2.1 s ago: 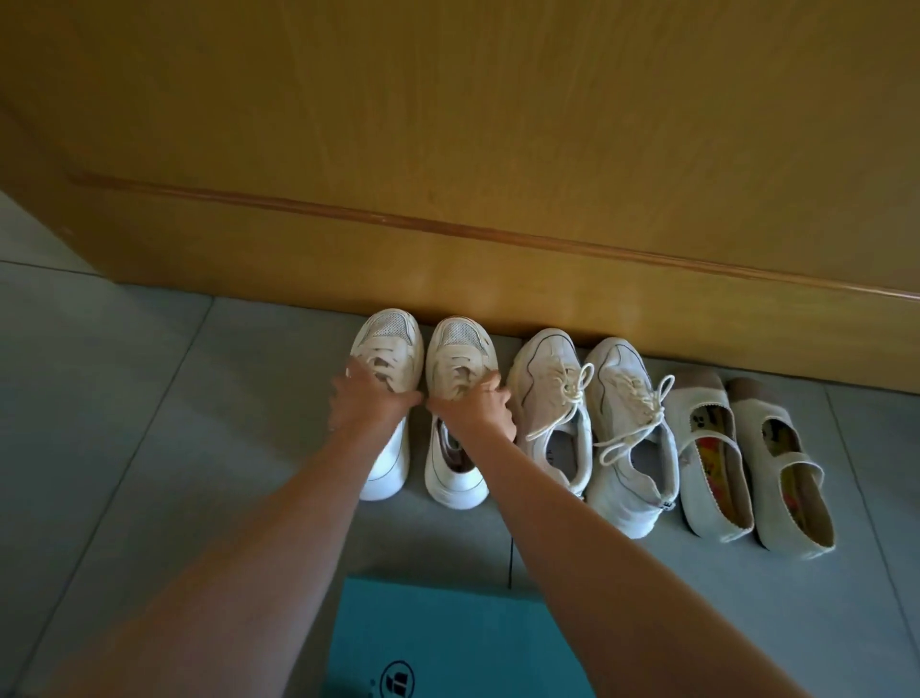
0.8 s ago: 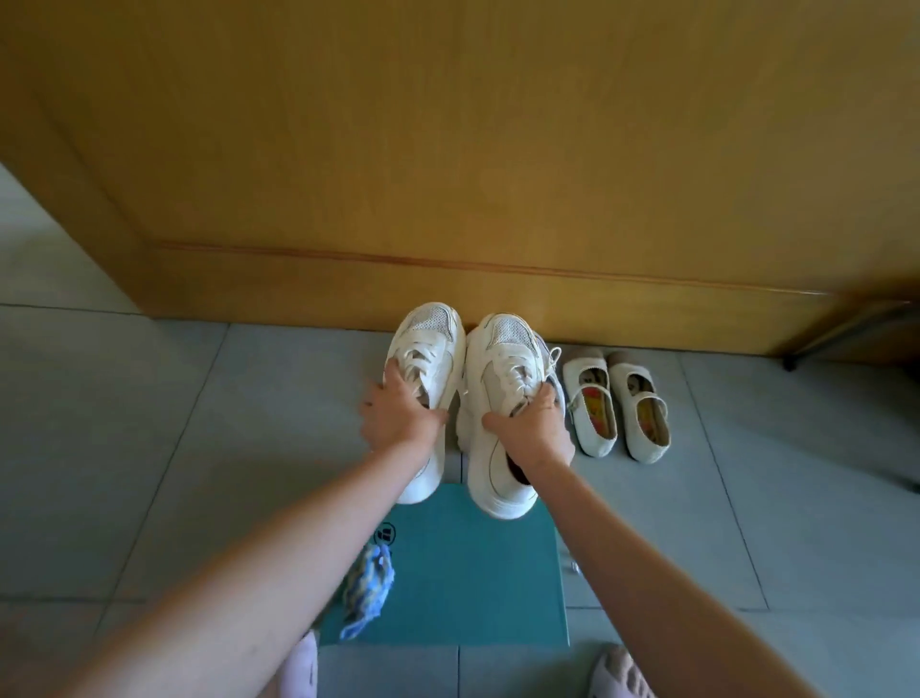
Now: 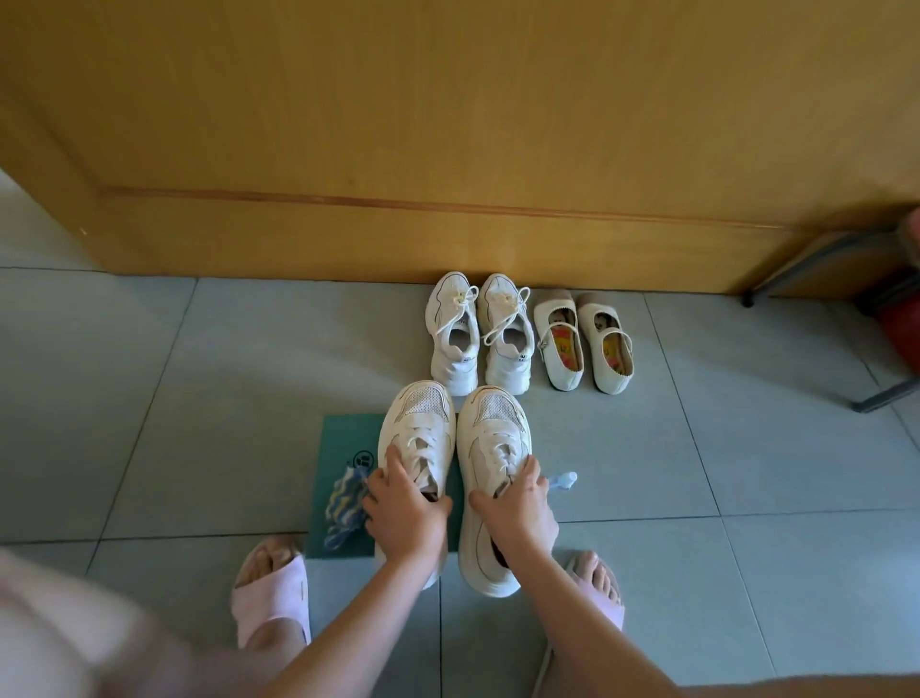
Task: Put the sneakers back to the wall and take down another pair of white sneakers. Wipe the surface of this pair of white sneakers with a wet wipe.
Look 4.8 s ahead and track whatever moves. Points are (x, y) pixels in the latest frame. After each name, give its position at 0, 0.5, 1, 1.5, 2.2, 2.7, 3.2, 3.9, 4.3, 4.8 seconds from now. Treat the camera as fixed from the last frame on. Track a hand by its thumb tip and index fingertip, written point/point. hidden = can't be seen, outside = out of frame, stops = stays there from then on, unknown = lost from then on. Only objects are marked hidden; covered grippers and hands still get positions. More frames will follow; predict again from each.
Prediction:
small clear spray bottle: (561, 482) (561, 482) (563, 480) (545, 355) (525, 365) (500, 370) (517, 380) (542, 393) (550, 404) hidden
left hand: (448, 492)/(387, 445) (456, 480)/(385, 437) (440, 462)/(376, 429) (481, 414)/(467, 377) (454, 403)/(454, 400) (408, 429)/(385, 419) (414, 437)/(385, 426) (416, 439)/(388, 431) (426, 439)/(387, 437) (427, 444)/(386, 442)
right hand: (475, 494)/(520, 467) (557, 456)/(563, 464) (557, 483)/(568, 471) (561, 349)/(551, 349) (532, 343)/(506, 359) (472, 350)/(503, 378) (467, 359)/(502, 376) (532, 369)/(537, 404) (544, 378)/(543, 412) (397, 350)/(434, 368)

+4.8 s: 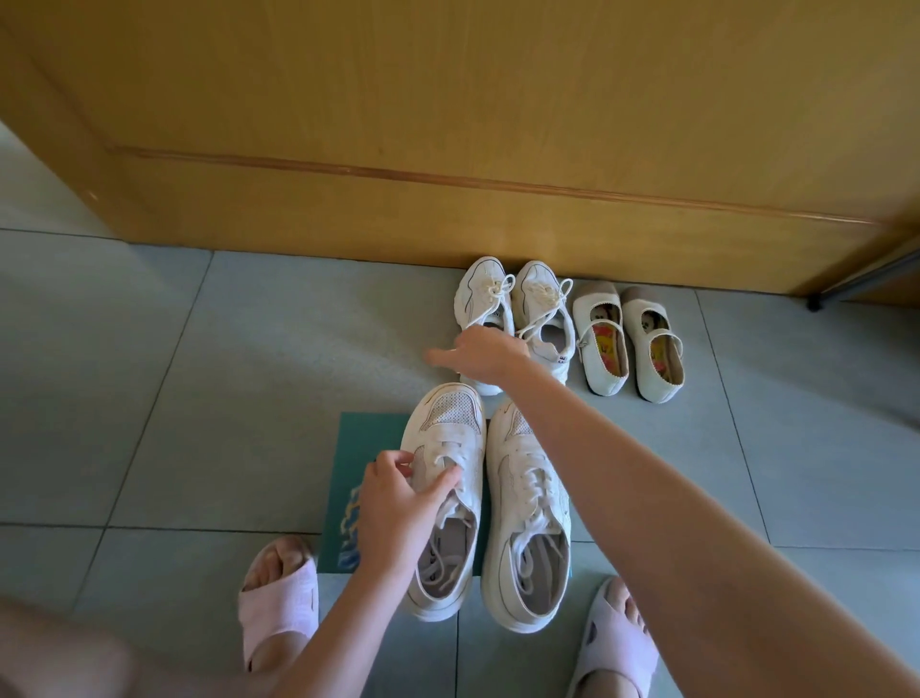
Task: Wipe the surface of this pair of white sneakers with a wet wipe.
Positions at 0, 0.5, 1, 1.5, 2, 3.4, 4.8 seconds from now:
small clear spray bottle: hidden hidden hidden (596, 467) (587, 505) (602, 511) (602, 511)
blue patterned wiping cloth: (349, 528) (349, 528) (349, 528) (349, 528) (372, 521) (547, 383) (594, 411)
left hand: (457, 461)/(410, 452) (454, 461)/(408, 451) (449, 461)/(409, 454) (373, 466)/(358, 451) (373, 507)/(359, 493) (564, 482)/(499, 441) (547, 481)/(509, 444)
right hand: (427, 349)/(467, 371) (473, 344)/(503, 369) (499, 359)/(515, 380) (592, 462)/(591, 454) (596, 526)/(597, 487) (539, 379)/(529, 374) (588, 410)/(575, 417)

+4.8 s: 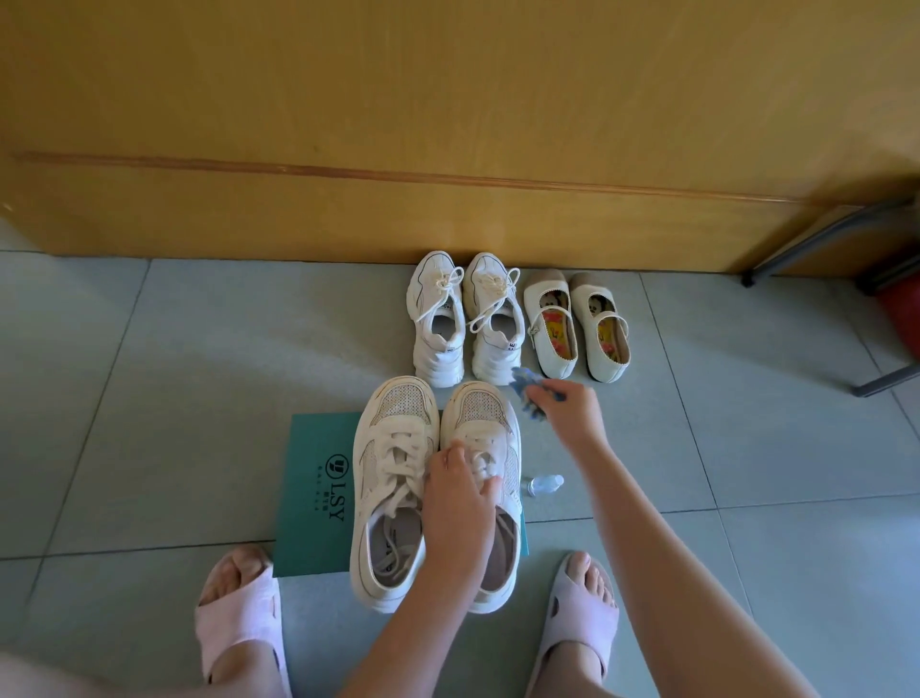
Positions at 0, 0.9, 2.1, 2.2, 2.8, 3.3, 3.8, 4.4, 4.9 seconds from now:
blue patterned wiping cloth: (532, 391) (514, 402) (535, 439) (555, 411) (523, 406) (532, 440) (505, 380) (538, 475) (535, 447)
right hand: (534, 392)/(522, 400) (518, 398)/(503, 387) (538, 435)/(528, 434) (554, 401)/(549, 397) (530, 412)/(518, 379) (518, 436)/(543, 450) (492, 381)/(514, 399) (521, 465)/(530, 484) (512, 442)/(517, 446)

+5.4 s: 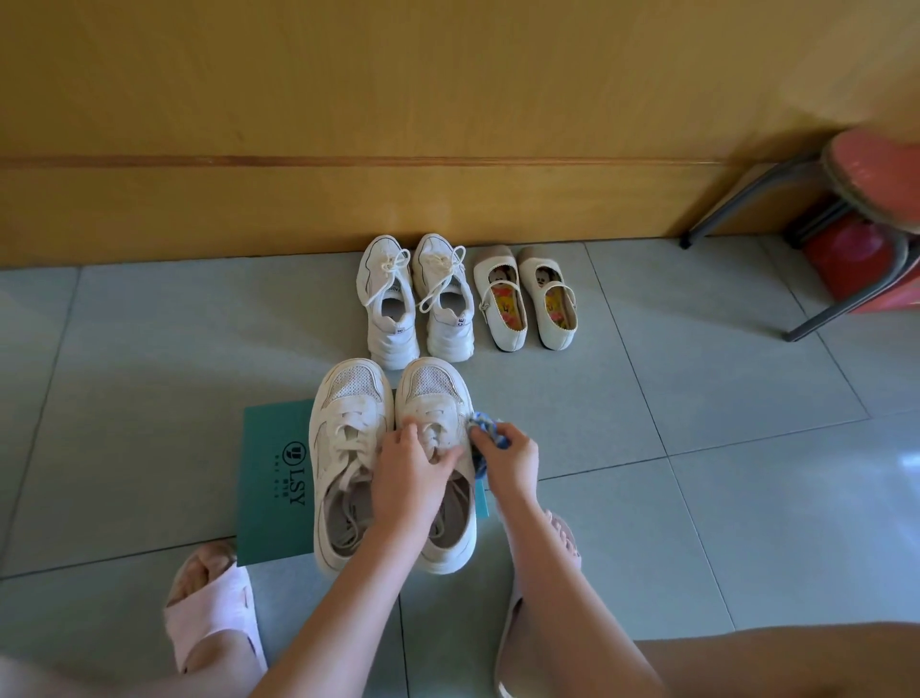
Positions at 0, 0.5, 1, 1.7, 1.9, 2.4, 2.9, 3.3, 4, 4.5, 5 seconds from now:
blue patterned wiping cloth: (486, 439) (498, 489) (488, 561) (431, 439) (398, 432) (368, 409) (374, 343) (455, 345) (431, 344) (420, 375) (416, 398)
left hand: (455, 441)/(420, 435) (452, 449)/(418, 433) (450, 445)/(413, 429) (412, 419)/(415, 407) (390, 411)/(383, 406) (367, 397)/(359, 396) (381, 331)/(363, 336) (460, 344)/(444, 337) (433, 354)/(418, 363) (428, 383)/(416, 398) (419, 387)/(393, 373)
right hand: (475, 430)/(480, 443) (488, 480)/(488, 487) (477, 540)/(477, 536) (432, 432)/(431, 422) (408, 428)/(410, 412) (415, 410)/(446, 383) (426, 451)/(463, 396) (436, 449)/(473, 395) (448, 451)/(477, 402) (450, 450)/(478, 402) (458, 448)/(485, 402)

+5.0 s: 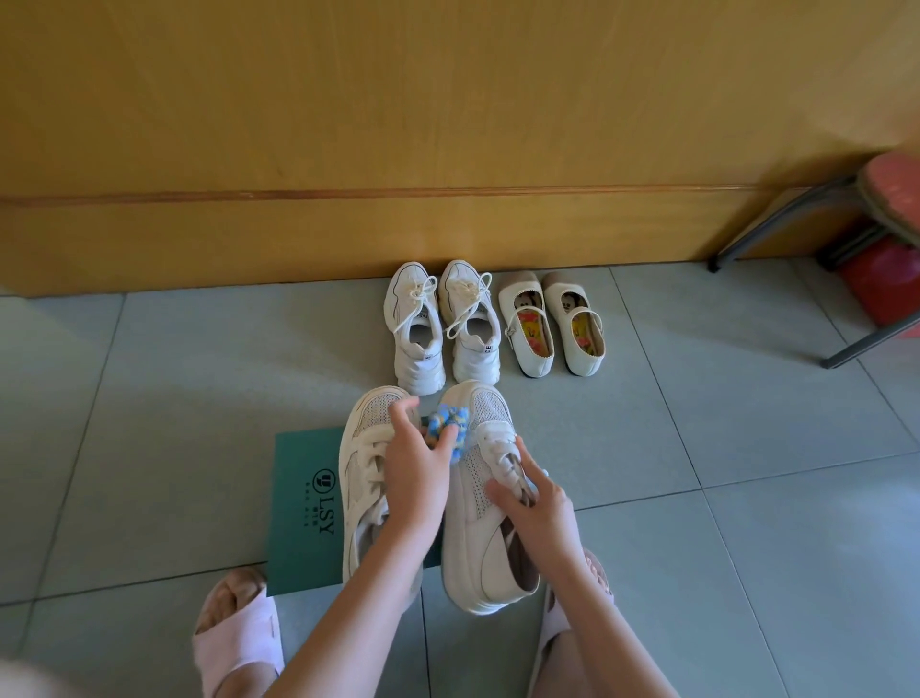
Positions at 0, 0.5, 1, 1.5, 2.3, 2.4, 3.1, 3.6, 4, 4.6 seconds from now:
blue patterned wiping cloth: (447, 429) (473, 371) (458, 404) (455, 429) (447, 389) (467, 363) (451, 390) (448, 416) (475, 365) (462, 380)
left hand: (450, 418)/(424, 403) (480, 369)/(471, 367) (467, 404)/(456, 405) (461, 424)/(447, 423) (451, 379)/(452, 372) (471, 359)/(472, 350) (458, 390)/(458, 384) (444, 408)/(442, 408) (478, 367)/(483, 361) (462, 374)/(466, 372)
right hand: (490, 482)/(515, 434) (489, 482)/(515, 435) (487, 483)/(513, 435) (489, 484)/(514, 436) (482, 483)/(513, 435) (473, 481)/(503, 434) (463, 479)/(490, 430) (462, 481)/(489, 433) (469, 482)/(497, 433) (482, 483)/(507, 438)

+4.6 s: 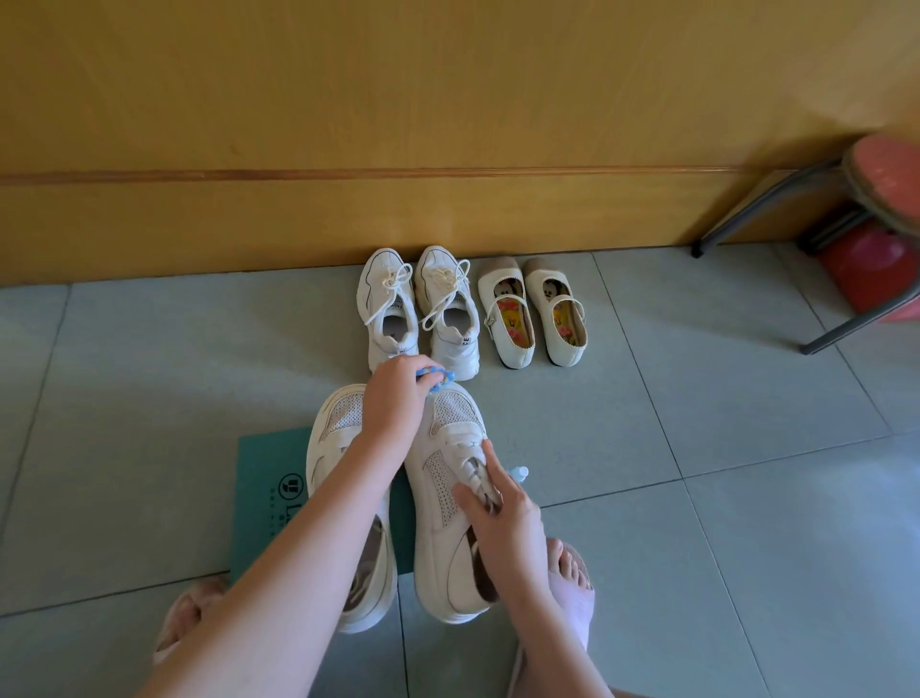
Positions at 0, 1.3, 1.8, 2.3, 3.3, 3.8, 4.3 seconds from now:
blue patterned wiping cloth: (437, 377) (447, 508) (452, 572) (451, 628) (345, 499) (421, 435) (399, 413)
left hand: (437, 370)/(441, 368) (452, 508)/(449, 494) (464, 570)/(455, 550) (464, 614)/(457, 592) (299, 469)/(345, 463) (386, 477)/(320, 438) (344, 489)/(302, 468)
right hand: (458, 486)/(484, 439) (472, 485)/(492, 441) (472, 483)/(491, 442) (466, 483)/(488, 439) (344, 477)/(344, 436) (412, 419)/(440, 392) (386, 395)/(400, 372)

